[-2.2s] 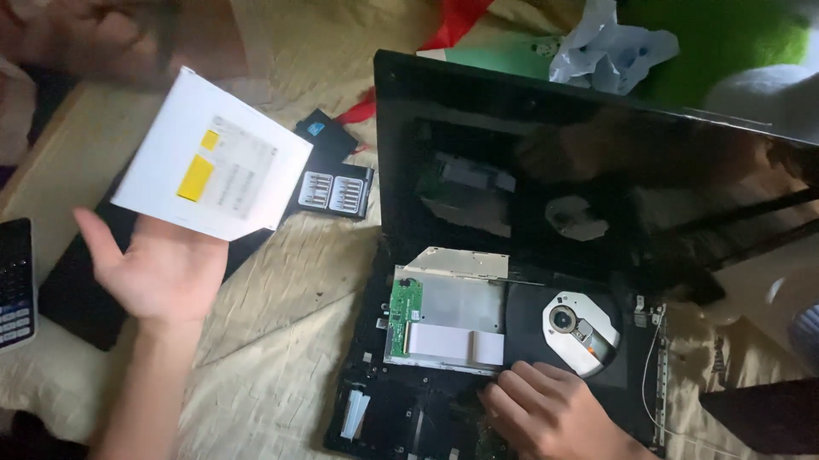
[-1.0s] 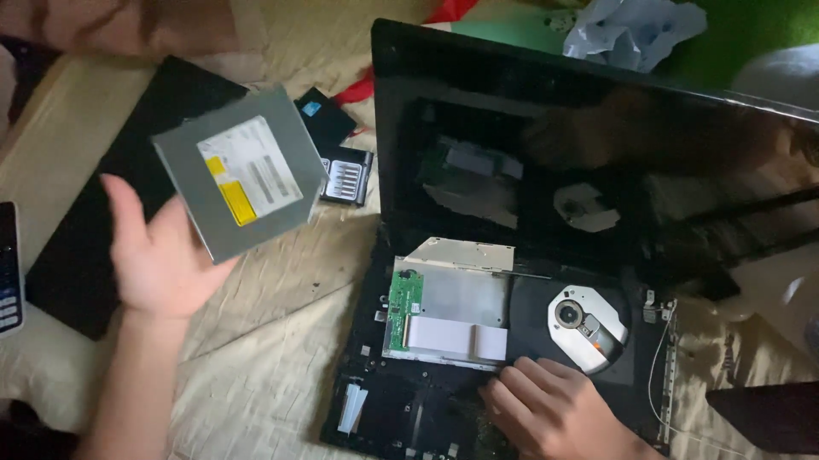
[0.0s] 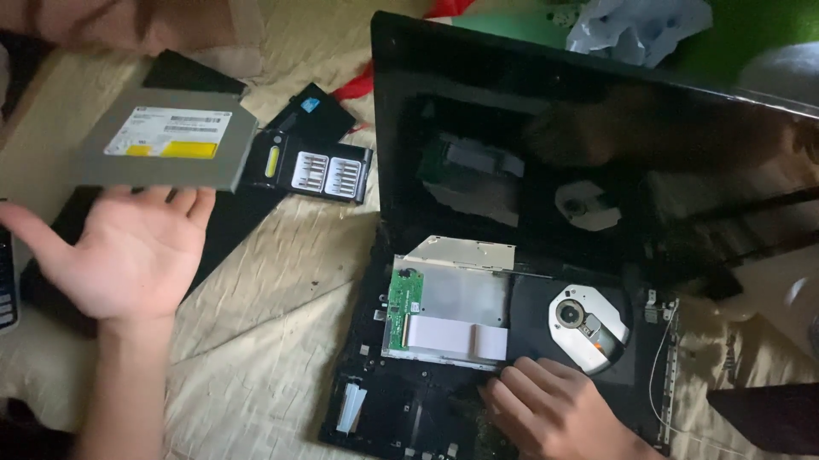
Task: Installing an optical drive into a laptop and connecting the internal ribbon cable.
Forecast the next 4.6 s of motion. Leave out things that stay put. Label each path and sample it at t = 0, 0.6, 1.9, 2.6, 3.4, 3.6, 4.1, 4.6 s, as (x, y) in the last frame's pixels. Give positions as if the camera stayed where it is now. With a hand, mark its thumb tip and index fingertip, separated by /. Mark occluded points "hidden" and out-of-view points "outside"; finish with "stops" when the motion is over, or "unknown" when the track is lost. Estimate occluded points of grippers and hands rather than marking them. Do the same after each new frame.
silver optical drive cover with yellow label: (169, 137) (136, 119) (437, 303) (453, 324) (462, 322) (469, 325) (462, 323) (443, 315)
left hand: (1, 216)/(134, 156) (2, 213)/(111, 105) (371, 324)/(397, 239) (411, 356)/(415, 242) (364, 347)/(418, 276) (361, 349)/(427, 284) (404, 358)/(403, 238) (400, 328)/(392, 228)
right hand: (488, 390)/(502, 403) (486, 389)/(502, 403) (489, 398)/(502, 398) (498, 386)/(524, 344) (470, 453)/(494, 390) (481, 424)/(499, 384) (490, 407)/(497, 362) (486, 401)/(490, 353)

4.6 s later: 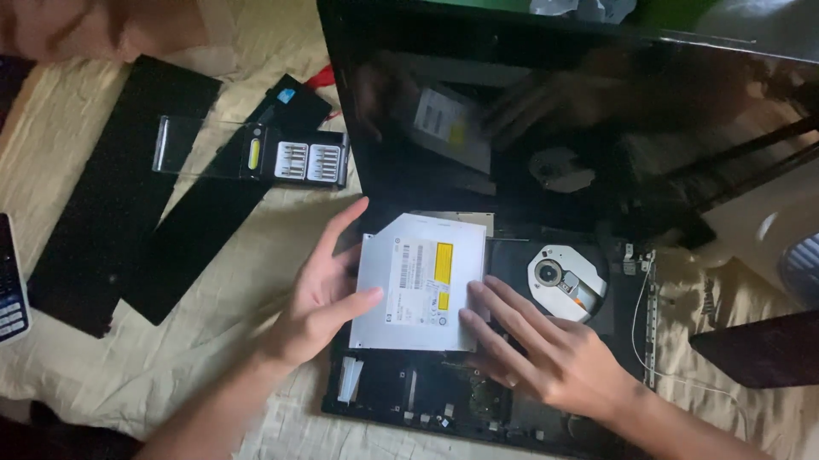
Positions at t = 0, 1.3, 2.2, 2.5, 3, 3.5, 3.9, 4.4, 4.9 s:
silver optical drive cover with yellow label: (420, 282) (431, 272) (436, 271) stops
left hand: (378, 296)/(365, 205) (403, 346)/(405, 237) (406, 334)/(417, 251) (407, 334)/(422, 257) (408, 337)/(425, 258) (406, 337)/(426, 259) (408, 337)/(429, 260) (400, 335)/(426, 267) (406, 334)/(422, 275)
right hand: (471, 362)/(466, 313) (495, 336)/(482, 314) (488, 334)/(476, 300) (479, 334)/(474, 296) (484, 327)/(473, 303) (483, 325)/(474, 303) (482, 326)/(474, 306) stops

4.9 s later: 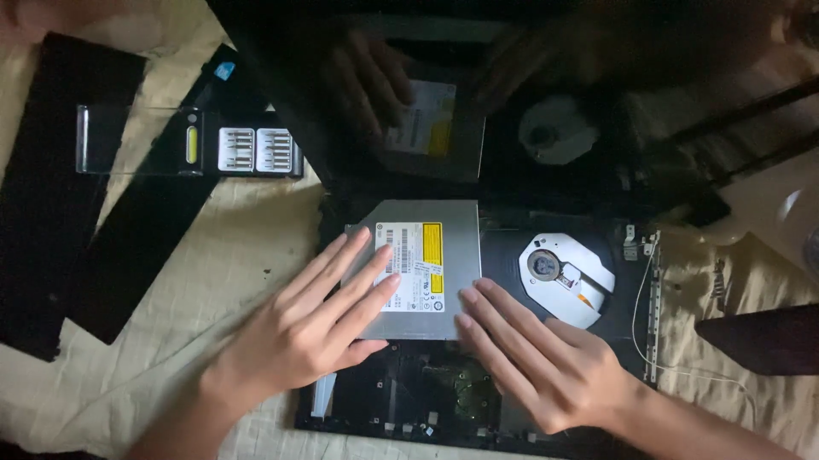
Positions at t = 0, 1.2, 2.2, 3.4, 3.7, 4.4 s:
left hand: (384, 339)/(394, 279) (373, 319)/(380, 293) (364, 346)/(390, 259) (360, 361)/(344, 235) (339, 297)/(331, 270) (340, 290)/(332, 275)
right hand: (466, 337)/(459, 316) (476, 349)/(463, 322) (477, 342)/(459, 333) (472, 359)/(466, 341) stops

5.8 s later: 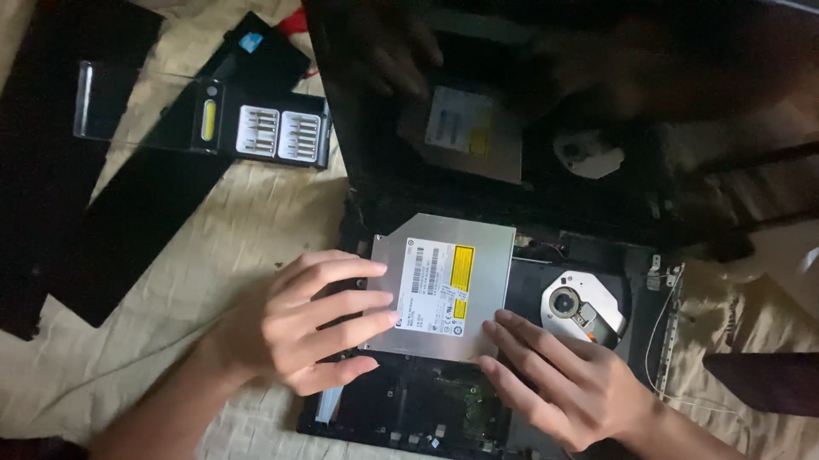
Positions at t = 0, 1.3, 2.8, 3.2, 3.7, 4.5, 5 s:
silver optical drive cover with yellow label: (438, 287) (437, 287) (393, 310) stops
optical drive body with disc tray and spindle: (563, 303) (563, 303) (545, 322) stops
long black laptop panel with blue sticker: (169, 172) (169, 172) (169, 172) (169, 172) (169, 172) (186, 171) (162, 162)
screwdriver bit case with clear lid: (256, 130) (256, 130) (256, 130) (256, 130) (256, 130) (256, 130) (222, 126)
slim silver precision screwdriver: hidden hidden (414, 279) (304, 330) (301, 329) (319, 350) (318, 344)
left hand: (376, 366)/(388, 315) (374, 361)/(371, 329) (259, 263)/(244, 257) (250, 255)/(233, 254) (235, 225)/(220, 247) (192, 232)/(150, 219) (155, 229)/(102, 211)
right hand: (488, 376)/(488, 358) (479, 404)/(478, 350) (332, 298)/(354, 262) (257, 355)/(264, 309) (302, 395)/(289, 340) (315, 426)/(320, 362) (313, 414)/(322, 356)

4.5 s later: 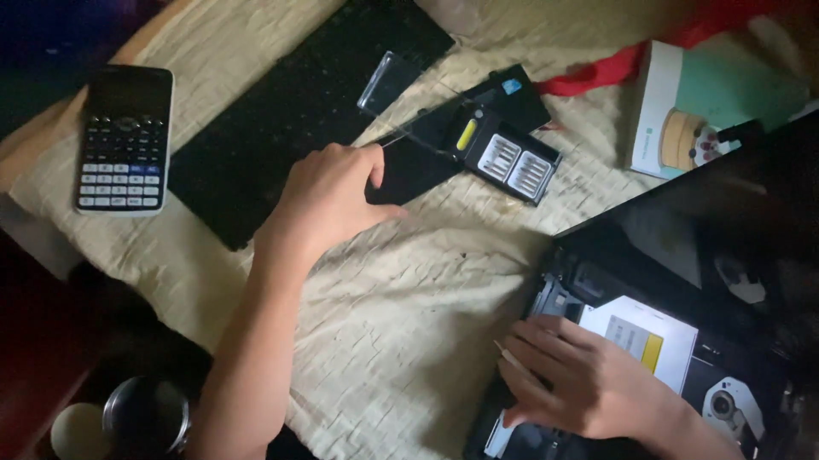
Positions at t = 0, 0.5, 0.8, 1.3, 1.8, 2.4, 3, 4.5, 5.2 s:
long black laptop panel with blue sticker: (409, 160) (414, 149) (413, 142) (415, 136) (415, 130) (414, 113) (415, 119) (413, 108) (415, 108)
screwdriver bit case with clear lid: (498, 155) (494, 144) (478, 101) (476, 90) (463, 68) (432, 38) stops
left hand: (401, 212)/(372, 188) (386, 199)/(374, 171) (380, 187)/(362, 170) (383, 180)/(363, 169) (380, 179)/(361, 164) (371, 149)/(348, 151) (380, 159)/(373, 144) (377, 140)/(366, 138) (377, 143)/(370, 134)
right hand: (492, 421)/(506, 367) (501, 411)/(511, 363) (500, 407)/(509, 362) (499, 406)/(511, 365) (500, 407)/(510, 363) (499, 407)/(514, 365) (500, 406)/(513, 363) (511, 131)/(508, 138) (505, 109)/(498, 110)

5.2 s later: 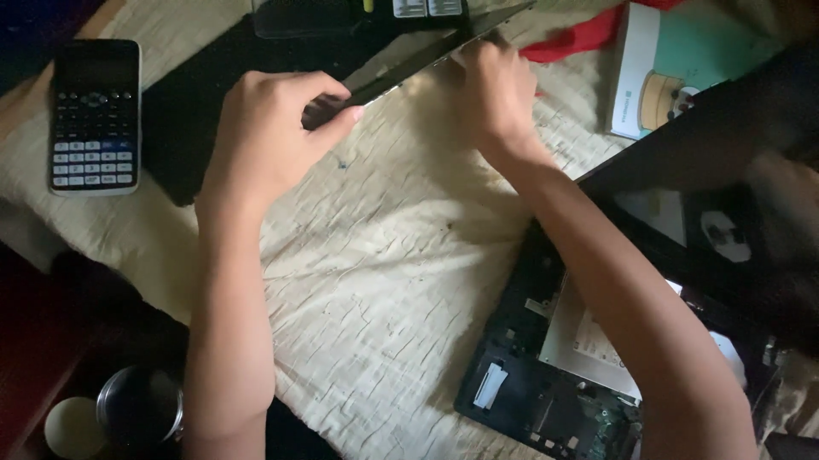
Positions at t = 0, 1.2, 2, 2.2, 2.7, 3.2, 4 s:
long black laptop panel with blue sticker: (394, 77) (394, 72) (379, 118) stops
slim silver precision screwdriver: hidden (490, 62) (646, 330) (650, 335) (641, 352) (706, 349) outside
left hand: (356, 112)/(349, 103) (357, 112)/(349, 105) (454, 186)/(460, 185) (452, 189)/(457, 181) (444, 188)/(453, 178) (437, 192)/(464, 148) (565, 237)/(568, 226)
right hand: (486, 81)/(480, 83) (479, 70)/(480, 88) (618, 403)/(593, 377) (625, 386)/(609, 388) (608, 416)/(603, 421) (681, 413)/(636, 415) outside

